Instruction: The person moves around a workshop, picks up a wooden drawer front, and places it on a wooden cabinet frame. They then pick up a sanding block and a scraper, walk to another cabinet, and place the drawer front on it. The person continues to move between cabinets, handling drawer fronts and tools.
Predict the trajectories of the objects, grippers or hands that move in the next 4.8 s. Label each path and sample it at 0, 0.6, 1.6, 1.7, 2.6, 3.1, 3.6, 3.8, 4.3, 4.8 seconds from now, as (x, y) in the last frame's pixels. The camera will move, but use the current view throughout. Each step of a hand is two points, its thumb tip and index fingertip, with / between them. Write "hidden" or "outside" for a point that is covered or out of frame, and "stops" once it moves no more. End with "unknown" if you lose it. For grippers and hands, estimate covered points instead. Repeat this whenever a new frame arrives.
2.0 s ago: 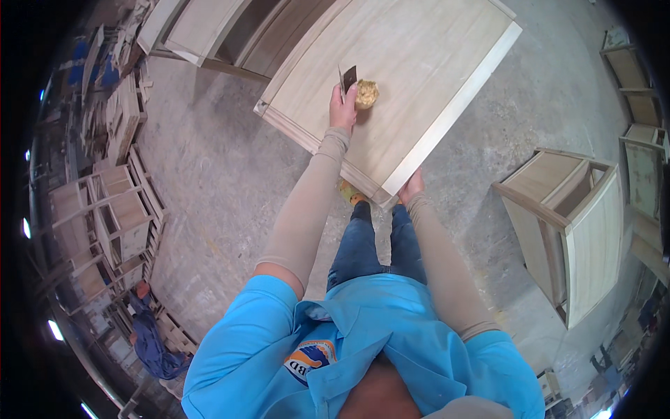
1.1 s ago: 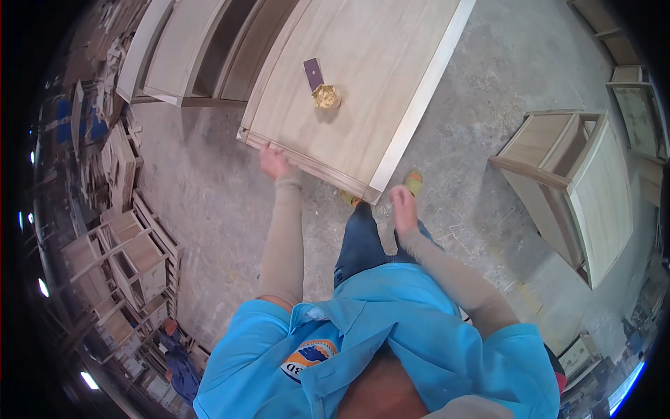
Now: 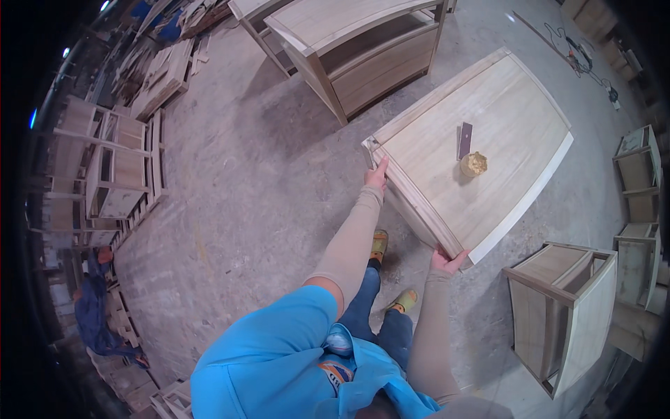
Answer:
light wooden cabinet with white edge strip: (471, 152) (447, 189) (438, 193) (456, 198) (496, 161) (534, 174) (499, 263) stops
light wooden cabinet with bare top: (565, 312) (565, 312) (565, 312) (565, 312) (565, 312) (609, 230) (605, 249) (593, 244) (582, 238) (577, 231)
thin scraper knife: hidden hidden (412, 345) (440, 355) (609, 278) (633, 311) hidden hidden hidden hidden
left hand: (386, 156)/(384, 167) (373, 264)/(377, 263) (427, 331)/(432, 329) (453, 340)/(456, 337) (609, 266)/(600, 271) (635, 301)/(626, 305) unknown
right hand: (471, 251)/(462, 240) (472, 309)/(467, 299) (540, 308)/(520, 303) (558, 312)/(539, 306) (642, 284)/(635, 285) unknown

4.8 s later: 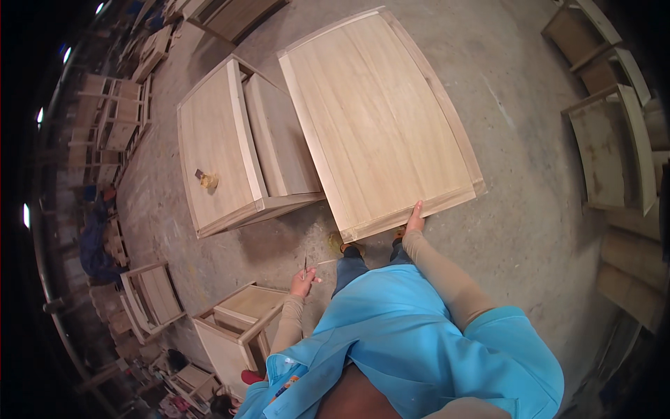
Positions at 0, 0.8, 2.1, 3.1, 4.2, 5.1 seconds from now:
light wooden cabinet with bare top: (377, 126) (377, 126) (378, 129) (378, 132) (389, 130) (357, 133)
thin scraper knife: (306, 268) (309, 292) (263, 288) (263, 264) (253, 233) (205, 250)
left hand: (314, 270)/(316, 269) (315, 296)/(317, 295) (265, 291)/(267, 288) (267, 269)/(269, 268) (258, 234)/(262, 234) (209, 243)/(213, 244)
right hand: (419, 202)/(411, 210) (437, 196)/(428, 200) (395, 223)/(401, 231) (409, 230)/(401, 227) (440, 236)/(432, 231) (259, 227)/(260, 235)

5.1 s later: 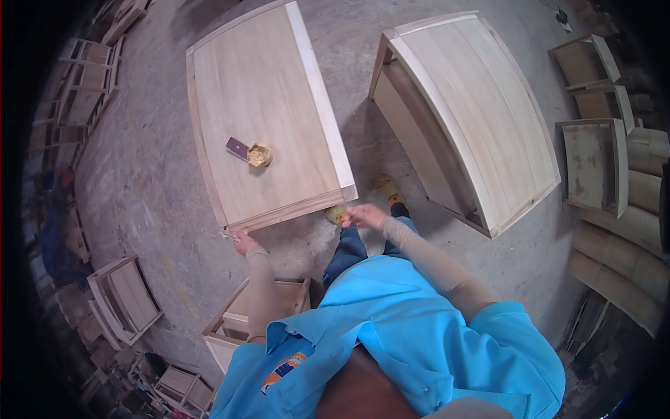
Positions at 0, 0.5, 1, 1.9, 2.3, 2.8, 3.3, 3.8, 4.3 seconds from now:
light wooden cabinet with white edge strip: (267, 120) (274, 117) (271, 118) (306, 166) (341, 207) (378, 234) (404, 263) (431, 280) (447, 306)
thin scraper knife: (228, 237) (237, 236) (238, 234) (313, 301) (352, 328) (391, 341) (430, 355) (465, 361) (476, 370)
left hand: (238, 226)/(239, 227) (238, 223)/(251, 224) (238, 221)/(250, 218) (307, 294)/(317, 290) (346, 322)/(353, 318) (388, 336)/(393, 331) (430, 353)/(433, 346) (464, 360)/(468, 355) (477, 369)/(479, 364)
right hand: (353, 205)/(348, 215) (340, 186)/(335, 189) (337, 182)/(333, 184) (408, 233)/(399, 219) (435, 253)/(426, 244) (465, 271)/(456, 260) (493, 288)/(482, 280) (516, 297)/(506, 290) (525, 314)/(516, 307)

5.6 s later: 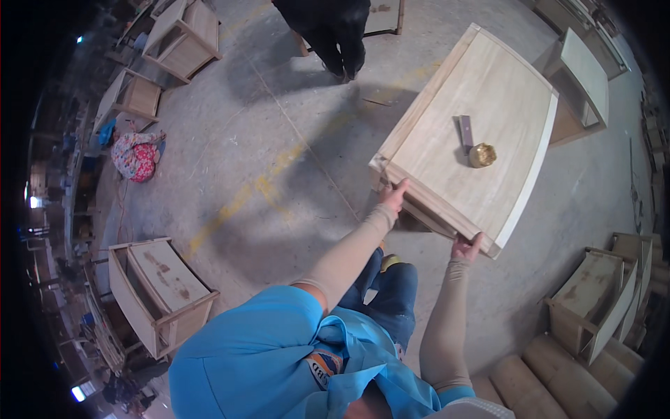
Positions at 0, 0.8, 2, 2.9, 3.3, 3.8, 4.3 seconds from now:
light wooden cabinet with white edge strip: (476, 136) (437, 176) (372, 210) (380, 203) (383, 202) (380, 208) (361, 208)
thin scraper knife: (388, 183) (342, 220) (268, 212) (280, 215) (286, 214) (278, 211) (237, 197)
left hand: (410, 181)/(404, 189) (359, 217)/(355, 225) (283, 216)/(275, 221) (289, 221)/(288, 226) (292, 224)/(293, 225) (283, 221)/(286, 220) (243, 195)/(254, 207)
right hand: (484, 237)/(478, 229) (433, 276)/(428, 264) (337, 292)/(334, 280) (375, 308)/(377, 304) (377, 300)/(383, 299) (369, 305)/(373, 304) (367, 261)/(389, 270)

